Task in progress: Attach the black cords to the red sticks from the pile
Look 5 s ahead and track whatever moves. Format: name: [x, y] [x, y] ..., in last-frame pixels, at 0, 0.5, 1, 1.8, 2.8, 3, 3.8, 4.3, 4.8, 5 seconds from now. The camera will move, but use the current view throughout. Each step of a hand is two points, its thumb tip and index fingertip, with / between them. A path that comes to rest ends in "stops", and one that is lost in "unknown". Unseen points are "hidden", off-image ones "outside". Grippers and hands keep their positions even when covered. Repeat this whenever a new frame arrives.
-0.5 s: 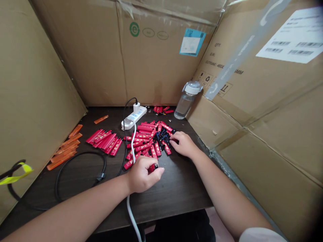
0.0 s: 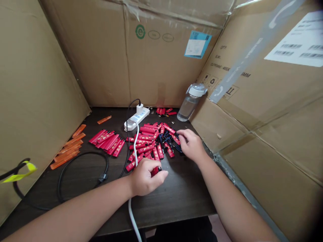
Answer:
red stick: [155, 171] [156, 165] [156, 168] [155, 163] [123, 130] [113, 135] hidden hidden hidden hidden
small black cord piece: hidden [175, 141] [164, 155] hidden hidden hidden hidden hidden hidden hidden
left hand: [166, 172]/[154, 179] [165, 159]/[161, 170] [161, 153]/[166, 173] [157, 148]/[161, 165] [130, 132]/[129, 128] [116, 136]/[115, 135] [142, 161]/[139, 161] [139, 163]/[136, 161] [148, 150]/[146, 152] [148, 147]/[147, 151]
right hand: [179, 136]/[175, 134] [178, 143]/[177, 138] [165, 157]/[162, 153] [162, 158]/[156, 154] [179, 140]/[177, 134] [177, 142]/[175, 135] [170, 147]/[169, 140] [170, 147]/[169, 140] [179, 138]/[178, 135] [172, 143]/[171, 141]

